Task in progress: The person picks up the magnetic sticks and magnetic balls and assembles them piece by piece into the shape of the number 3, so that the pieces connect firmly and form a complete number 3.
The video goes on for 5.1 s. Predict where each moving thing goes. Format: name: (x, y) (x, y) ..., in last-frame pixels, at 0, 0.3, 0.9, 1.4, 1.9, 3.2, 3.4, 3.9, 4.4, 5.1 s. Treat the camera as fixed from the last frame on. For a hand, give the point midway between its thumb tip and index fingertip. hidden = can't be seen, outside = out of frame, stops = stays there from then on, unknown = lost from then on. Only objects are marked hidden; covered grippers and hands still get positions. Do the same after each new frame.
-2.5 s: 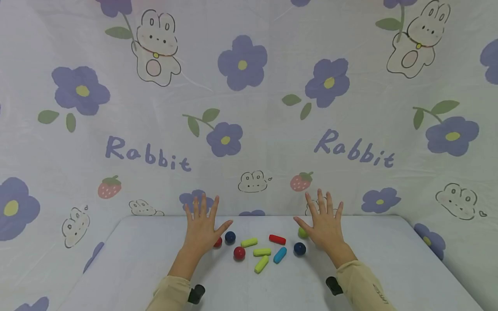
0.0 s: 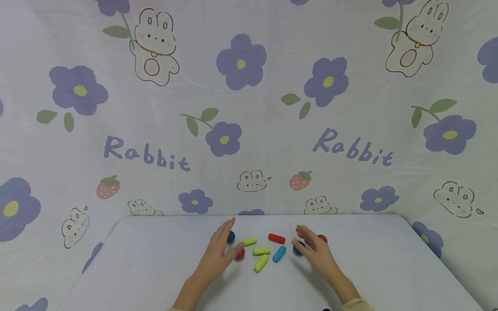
yellow magnetic stick: (261, 263) (261, 263) (261, 263) (261, 263) (261, 263) (261, 262) (261, 263) (262, 265) (271, 274) (272, 278)
left hand: (243, 224) (247, 227) (258, 237) (266, 244) (267, 249) (264, 254) (264, 254) (267, 255) (274, 263) (275, 266)
right hand: (295, 227) (293, 231) (297, 236) stops

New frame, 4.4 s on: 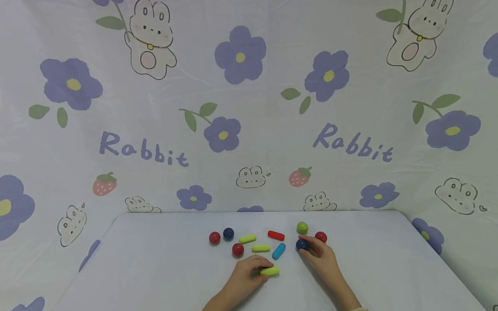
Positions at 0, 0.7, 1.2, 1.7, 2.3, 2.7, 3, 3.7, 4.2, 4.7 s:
dark blue magnetic ball: (301, 245) (301, 245) (301, 249) (294, 259) (290, 268) (289, 269) stops
left hand: (273, 260) (274, 263) (274, 263) (274, 263) (274, 262) (274, 263) (274, 262) (274, 261) (273, 257) (259, 240)
right hand: (299, 235) (299, 235) (299, 238) (294, 248) (290, 255) (289, 256) stops

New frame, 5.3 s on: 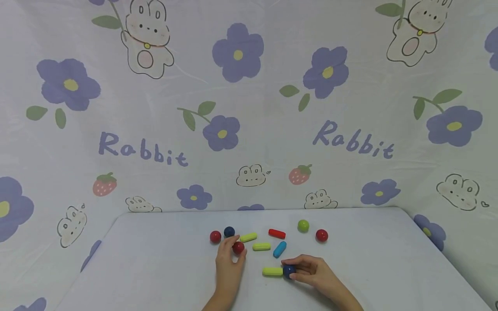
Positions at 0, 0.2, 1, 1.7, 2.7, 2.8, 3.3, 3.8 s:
red magnetic ball: (238, 247) (237, 247) (242, 251) (251, 258) (254, 268) stops
left hand: (248, 235) (247, 237) (249, 240) (256, 247) (259, 256) stops

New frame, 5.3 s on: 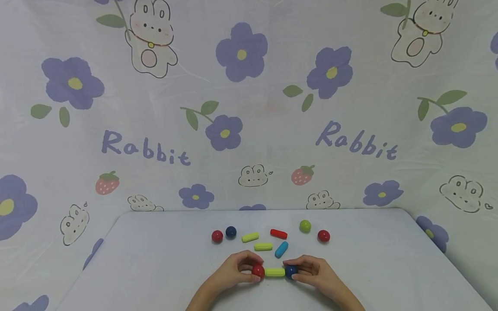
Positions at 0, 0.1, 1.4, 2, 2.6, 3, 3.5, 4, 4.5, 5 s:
left hand: (264, 257) (264, 257) (277, 260) stops
right hand: (290, 257) (290, 257) (290, 258) (290, 257) (293, 244) (290, 238) (285, 238) stops

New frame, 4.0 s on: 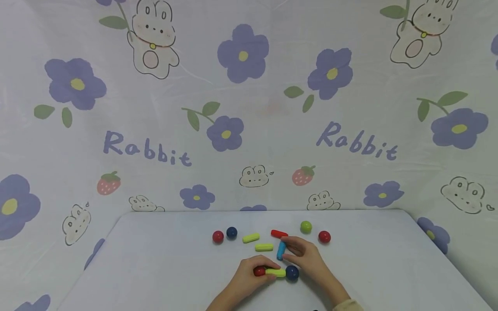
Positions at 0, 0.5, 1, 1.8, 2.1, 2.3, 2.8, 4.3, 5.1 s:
light blue magnetic stick: (282, 250) (281, 250) (282, 250) (290, 255) (291, 256) stops
right hand: (283, 238) (282, 239) (284, 239) (290, 242) (291, 243) (292, 244) (293, 244) (292, 244) (302, 233)

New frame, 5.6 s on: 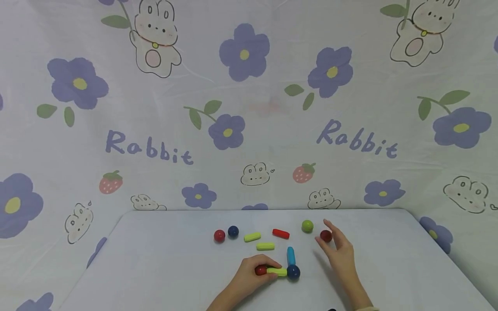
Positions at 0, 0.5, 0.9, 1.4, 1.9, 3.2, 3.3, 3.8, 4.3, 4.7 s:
red magnetic ball: (326, 236) (325, 236) (323, 237) (323, 238) (317, 234) (296, 234) (296, 234) (293, 235) (291, 236) (291, 238)
right hand: (318, 222) (320, 227) (320, 229) (319, 229) (315, 226) (296, 226) (296, 226) (292, 227) stops

